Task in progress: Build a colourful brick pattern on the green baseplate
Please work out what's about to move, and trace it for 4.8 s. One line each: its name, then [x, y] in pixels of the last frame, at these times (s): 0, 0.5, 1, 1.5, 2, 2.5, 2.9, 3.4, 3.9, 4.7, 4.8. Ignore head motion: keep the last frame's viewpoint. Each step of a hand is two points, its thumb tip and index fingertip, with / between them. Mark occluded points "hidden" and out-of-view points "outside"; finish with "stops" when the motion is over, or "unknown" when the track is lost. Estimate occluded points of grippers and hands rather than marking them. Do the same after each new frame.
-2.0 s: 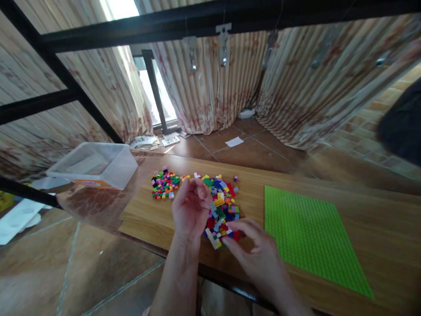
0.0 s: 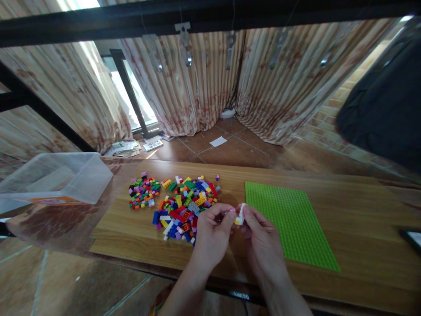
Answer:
small yellow piece: [237, 222] [236, 216] [233, 214] [229, 212] [226, 209] [225, 210] hidden hidden hidden hidden hidden
left hand: [238, 212]/[239, 215] [232, 216]/[232, 211] [246, 214]/[239, 219] [231, 205]/[229, 209] [227, 206]/[227, 206] [223, 201]/[227, 212] [221, 202]/[225, 213] [222, 209]/[226, 204] [212, 201]/[215, 197] [159, 206]/[160, 203] [164, 206]/[163, 204]
right hand: [244, 208]/[240, 206] [244, 207]/[241, 205] [241, 209]/[239, 208] [242, 207]/[240, 207] [233, 214]/[229, 206] [228, 216]/[222, 209] [228, 218]/[221, 212] [223, 219]/[218, 212] [224, 215]/[221, 214] [222, 220]/[220, 216] [223, 221]/[221, 217]

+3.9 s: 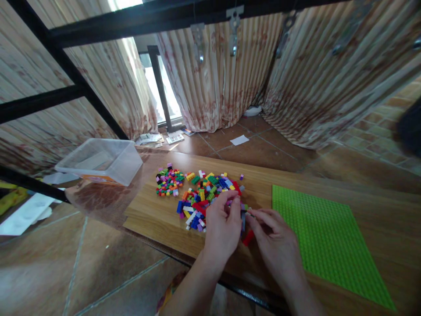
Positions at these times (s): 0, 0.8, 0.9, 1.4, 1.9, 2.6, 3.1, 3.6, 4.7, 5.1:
dark green brick: hidden hidden hidden hidden hidden hidden [239, 209] [233, 205] [240, 207] [245, 203]
left hand: [238, 199]/[241, 195] [183, 196]/[183, 193] [187, 196]/[186, 195] [187, 192]/[190, 190] [205, 197]/[208, 193] [203, 196]/[209, 192] [221, 205]/[229, 195] [229, 210]/[236, 204] [208, 193]/[212, 188] [215, 177]/[213, 170]
right hand: [250, 215]/[245, 214] [246, 219]/[243, 215] [248, 221]/[245, 217] [249, 218]/[243, 215] [239, 219]/[236, 213] [234, 213]/[230, 206] [247, 207]/[238, 207] [252, 207]/[244, 209] [243, 215]/[242, 204] [250, 210]/[247, 202]

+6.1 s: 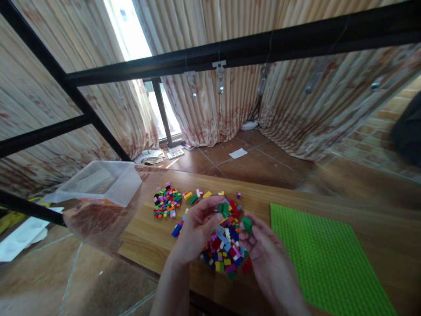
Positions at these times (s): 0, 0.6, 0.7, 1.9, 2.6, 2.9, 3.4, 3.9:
dark green brick: [247, 225] [253, 232] [253, 232] [254, 238] [248, 233] [257, 229] stops
dark green brick: [224, 209] [245, 224] [244, 223] [247, 231] [234, 230] [234, 230] [234, 230] hidden
dark green brick: hidden hidden hidden hidden hidden [216, 214] [225, 219] [239, 227]
left hand: [225, 217]/[225, 202] [247, 232]/[254, 216] [247, 231]/[251, 213] [208, 204]/[207, 200] [218, 212]/[216, 206] [224, 215]/[223, 210] [226, 226]/[233, 214] [240, 234]/[251, 224]
right hand: [252, 225]/[245, 216] [254, 223]/[246, 221] [254, 223]/[246, 219] [239, 232]/[239, 224] [237, 235]/[236, 218] [248, 229]/[250, 211] [249, 230]/[250, 212] [245, 230]/[245, 218]

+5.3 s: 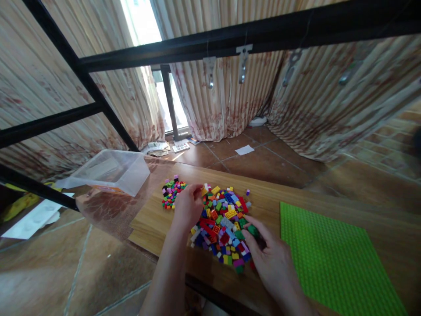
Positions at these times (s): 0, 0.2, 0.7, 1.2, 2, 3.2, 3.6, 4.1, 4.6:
dark green brick: [252, 230] [257, 231] [267, 224] [320, 237] [349, 247] hidden hidden hidden hidden
yellow brick: hidden [211, 200] [246, 207] [300, 228] [319, 235] [308, 241] [305, 239] [308, 241] [302, 237]
left hand: [199, 193]/[205, 188] [209, 201]/[214, 195] [240, 206]/[246, 202] [304, 236]/[299, 225] [316, 233]/[322, 234] [296, 252]/[301, 224] [295, 252]/[301, 230] [299, 254]/[315, 246] [299, 253]/[306, 247]
right hand: [245, 231]/[243, 218] [250, 230]/[253, 213] [260, 225]/[259, 218] [315, 239]/[311, 228] [350, 252]/[339, 238] [317, 245]/[307, 238] [317, 245]/[306, 237] [316, 244]/[305, 238] [314, 242]/[304, 237]

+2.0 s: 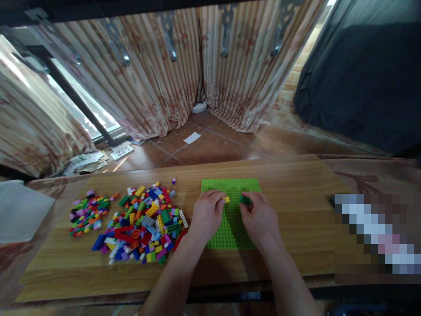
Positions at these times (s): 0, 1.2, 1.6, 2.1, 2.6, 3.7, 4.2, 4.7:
dark green brick: [245, 200] hidden hidden hidden hidden [241, 201] [236, 204] [228, 207]
yellow brick: [226, 199] [220, 208] stops
left hand: [223, 200]/[228, 198] [212, 221]/[214, 196] [211, 222]/[214, 202] [214, 223]/[223, 210] [214, 221]/[221, 213] [215, 214]/[218, 201] [215, 211]/[220, 210] [214, 212]/[221, 205]
right hand: [245, 204]/[241, 195] [225, 209]/[221, 206] [224, 209]/[220, 205] [225, 208]/[220, 206] [224, 207]/[219, 206] [240, 203]/[244, 195] [238, 206]/[234, 201] [232, 209]/[226, 205]

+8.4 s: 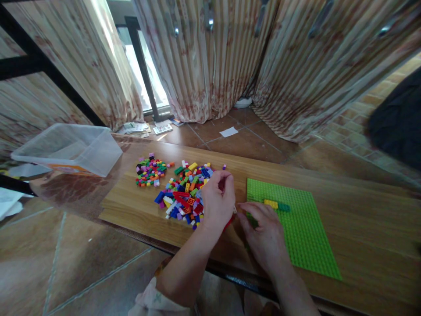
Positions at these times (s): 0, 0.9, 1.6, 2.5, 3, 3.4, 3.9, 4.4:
long white brick: [234, 209] [245, 197] [231, 190] [235, 195] [237, 198] [234, 200] [235, 200] hidden
yellow brick: hidden hidden hidden hidden hidden [201, 181] [219, 175] [265, 202]
left hand: [231, 178]/[234, 180] [231, 180]/[234, 178] [229, 176]/[232, 176] [228, 190]/[235, 185] [196, 176]/[203, 168] [205, 186]/[207, 176] [220, 178]/[222, 173] [267, 201]/[266, 191]
right hand: [239, 212]/[236, 209] [252, 204]/[246, 198] [232, 223]/[223, 220] [231, 218]/[224, 217] [241, 210]/[236, 208] [237, 209]/[233, 204] [249, 206]/[242, 200] [265, 215]/[266, 196]

